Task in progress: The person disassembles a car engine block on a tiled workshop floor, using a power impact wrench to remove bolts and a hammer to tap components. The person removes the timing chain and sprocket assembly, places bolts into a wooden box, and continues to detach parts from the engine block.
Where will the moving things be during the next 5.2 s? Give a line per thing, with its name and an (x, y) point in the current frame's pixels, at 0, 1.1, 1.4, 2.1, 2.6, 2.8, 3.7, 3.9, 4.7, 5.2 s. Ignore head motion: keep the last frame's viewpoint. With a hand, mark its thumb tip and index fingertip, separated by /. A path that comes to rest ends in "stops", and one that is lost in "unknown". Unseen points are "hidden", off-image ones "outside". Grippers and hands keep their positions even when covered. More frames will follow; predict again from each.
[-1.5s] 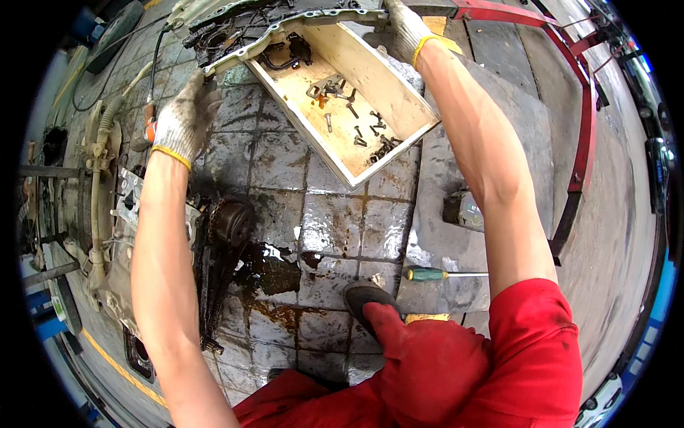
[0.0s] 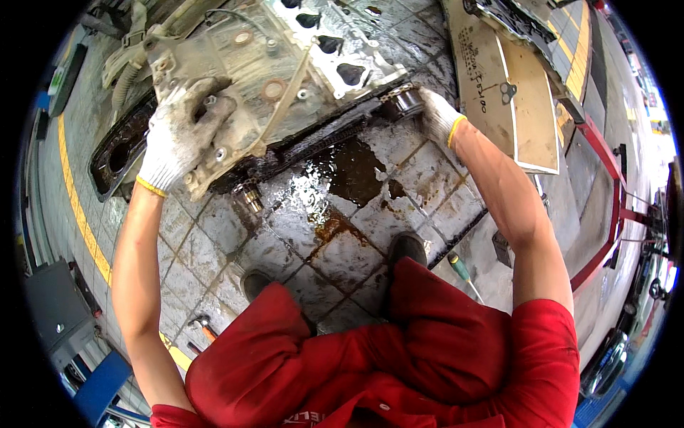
engine block with timing chain: (273, 86) (278, 115) (273, 110) (273, 87) (269, 88) (276, 89) (280, 127) (290, 90) (267, 79) (246, 83)
left hand: (226, 103)/(220, 82) (235, 106)/(227, 89) (210, 115)/(203, 93) (214, 120)/(204, 97) (219, 114)/(211, 102) (222, 114)/(213, 104) (231, 104)/(226, 92) (224, 110)/(216, 91) (192, 113)/(189, 103) (176, 119)/(175, 100)
right hand: (413, 82)/(400, 86) (423, 83)/(406, 85) (407, 86)/(389, 89) (392, 78)/(384, 87) (394, 75)/(381, 85) (394, 78)/(383, 87) (423, 56)/(407, 61) (411, 50)/(407, 55) (407, 46)/(409, 50) (389, 58)/(380, 73)

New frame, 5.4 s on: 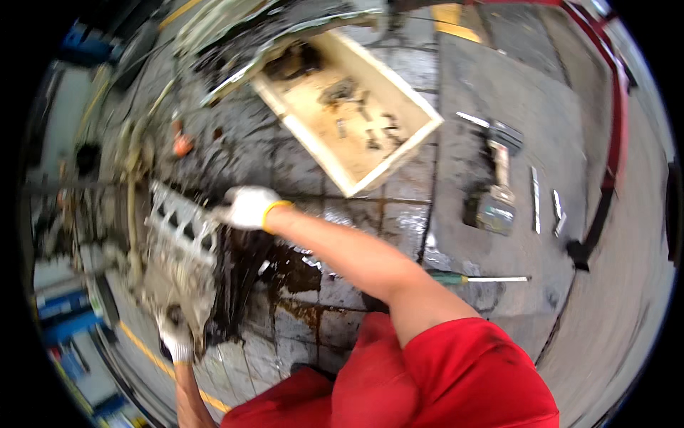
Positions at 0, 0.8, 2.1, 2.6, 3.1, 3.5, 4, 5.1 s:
engine block with timing chain: (192, 267) (202, 248) (206, 241) (210, 241) (206, 259) (206, 259) (198, 258) (209, 268)
black oil pan: (160, 343) (160, 343) (173, 315) (179, 333) (163, 345) stops
thin beige strap: (230, 264) (230, 264) (236, 268) (231, 286) (203, 310) stops
left hand: (177, 317)/(168, 304) (196, 302)/(185, 294) (189, 347)/(185, 352) (198, 360)/(199, 373) (173, 345)/(151, 337) (168, 319)/(158, 302) (194, 229)/(188, 222) (198, 230)/(199, 241)
right hand: (214, 213)/(232, 200) (207, 195)/(220, 174) (236, 199)/(224, 187) (237, 204)/(227, 190) (187, 207)/(196, 179) (165, 119)/(186, 142) (202, 136)/(223, 129) (281, 207)/(268, 221)

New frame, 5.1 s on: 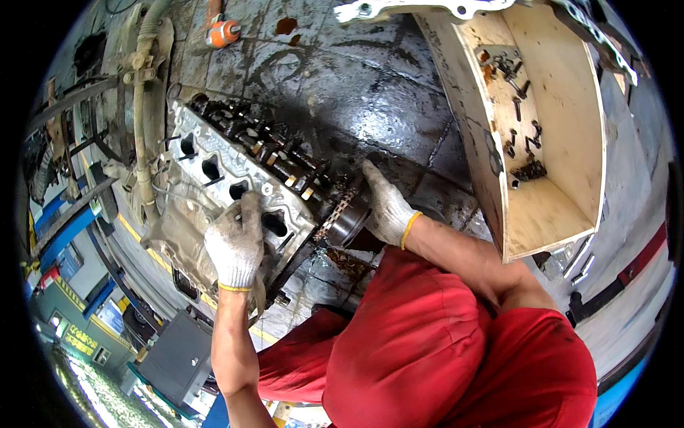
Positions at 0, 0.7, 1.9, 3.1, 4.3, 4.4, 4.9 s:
engine block with timing chain: (246, 203) (246, 197) (233, 254) (224, 291) (231, 294) stops
left hand: (251, 196)/(248, 199) (261, 193)/(257, 193) (238, 315)/(238, 322) (261, 302)/(244, 294) (240, 310)/(240, 296) stops
right hand: (363, 162)/(338, 168) (372, 155)/(344, 162) (375, 246)/(361, 221) (254, 358)/(241, 318) (267, 341)/(270, 308) (279, 334)/(288, 309) (354, 307)/(362, 294)

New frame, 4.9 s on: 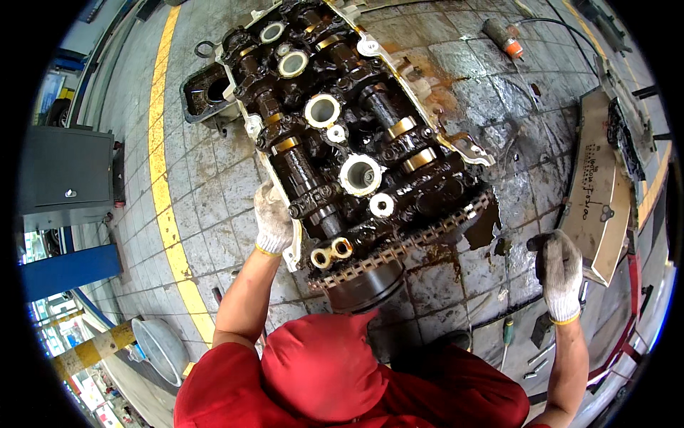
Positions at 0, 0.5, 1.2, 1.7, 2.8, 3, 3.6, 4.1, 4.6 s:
engine block with timing chain: (340, 144) (307, 142) stops
thin beige strap: hidden hidden (334, 253) (329, 238) stops
long chrome socket extension bar: (541, 354) (541, 354) (541, 354) (541, 354) (541, 354) (541, 354) (541, 354) (541, 354) (552, 343)
left hand: (276, 181)/(288, 172) (245, 172)/(260, 167) (299, 275)/(304, 273) (334, 350)/(327, 326) (358, 317)/(364, 296) (364, 331)/(371, 312) (371, 315)/(374, 303) (380, 314)/(362, 312) (386, 325)/(371, 317)
right hand: (548, 243)/(543, 241) (508, 303)/(502, 304) (476, 297)/(470, 294) (439, 283)/(428, 288) (450, 318)/(445, 311) (485, 318)/(465, 309) (543, 337)/(527, 317) (540, 362)/(534, 359) (538, 346)/(540, 345)

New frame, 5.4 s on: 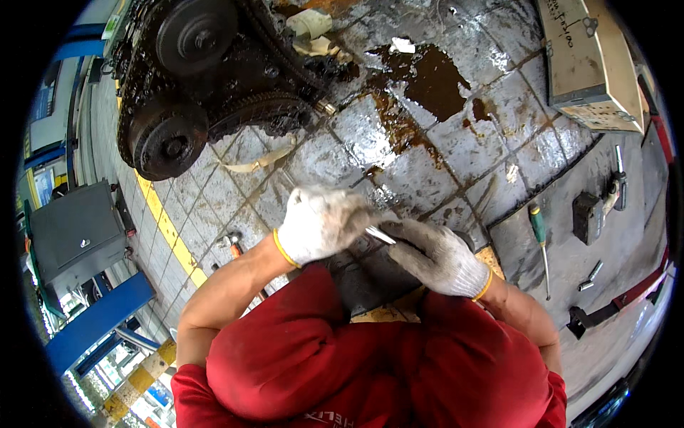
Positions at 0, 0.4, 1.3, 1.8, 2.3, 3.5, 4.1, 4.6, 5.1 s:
cordless impact wrench: (598, 209) (598, 209) (598, 209) (598, 209) (598, 209) (602, 227) (482, 234) (471, 257) (562, 231)
long chrome socket extension bar: (378, 234) (325, 163) (305, 152) (320, 147) (315, 152) (370, 193) (420, 232) (404, 249) (370, 201)
chrome deep socket: (619, 158) (619, 158) (619, 158) (619, 158) (619, 158) (644, 171) (420, 218) (407, 229) (395, 203)
left hand: (361, 218)/(358, 206) (317, 154)/(327, 170) (310, 145)/(314, 152) (314, 133)/(318, 144) (304, 138)/(313, 132) (393, 200)/(390, 178) (412, 235)/(438, 196) (389, 230)/(411, 203) (394, 212)/(397, 188)
right hand: (395, 253)/(391, 235) (346, 189)/(354, 195) (323, 176)/(329, 175) (342, 162)/(342, 176) (334, 168)/(340, 178) (605, 222)/(603, 213) (464, 271)/(468, 240) (472, 269)/(476, 234) (571, 234)/(563, 213)

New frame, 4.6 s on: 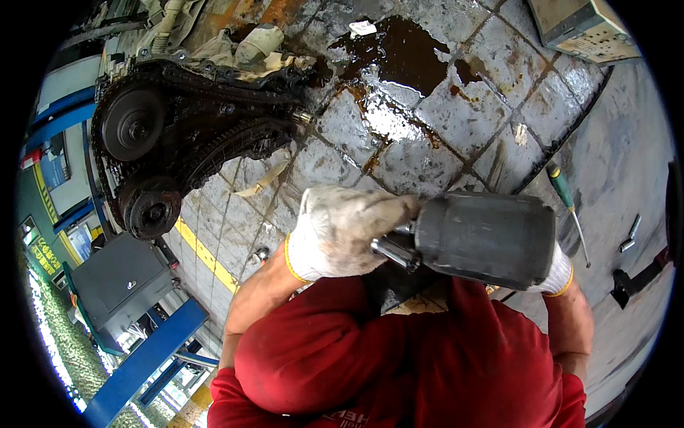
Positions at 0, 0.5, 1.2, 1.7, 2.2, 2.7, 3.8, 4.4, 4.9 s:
cordless impact wrench: (483, 242) (583, 197) (568, 204) (463, 292) (438, 308) (431, 274) (414, 263) (401, 260) (414, 292)
long chrome socket extension bar: (393, 253) (367, 200) (339, 182) (338, 189) (371, 205) (368, 191) (327, 187) (307, 178) (375, 126)
chrome deep socket: (402, 227) (397, 195) (392, 201) stops
left hand: (379, 233)/(393, 201) (396, 205)/(394, 180) (351, 151)/(361, 161) (249, 112)/(273, 138) (296, 101)/(315, 140) (303, 127)/(318, 156) (262, 121)/(278, 142) (247, 131)/(272, 143) (156, 169)/(188, 119)
right hand: (488, 254)/(486, 215) (595, 200)/(584, 173) (533, 213)/(540, 186) (457, 287)/(463, 262) (420, 306)/(426, 285) (393, 292)/(393, 272) (372, 282)/(367, 262) (366, 278)/(365, 254) (418, 317)/(405, 279)

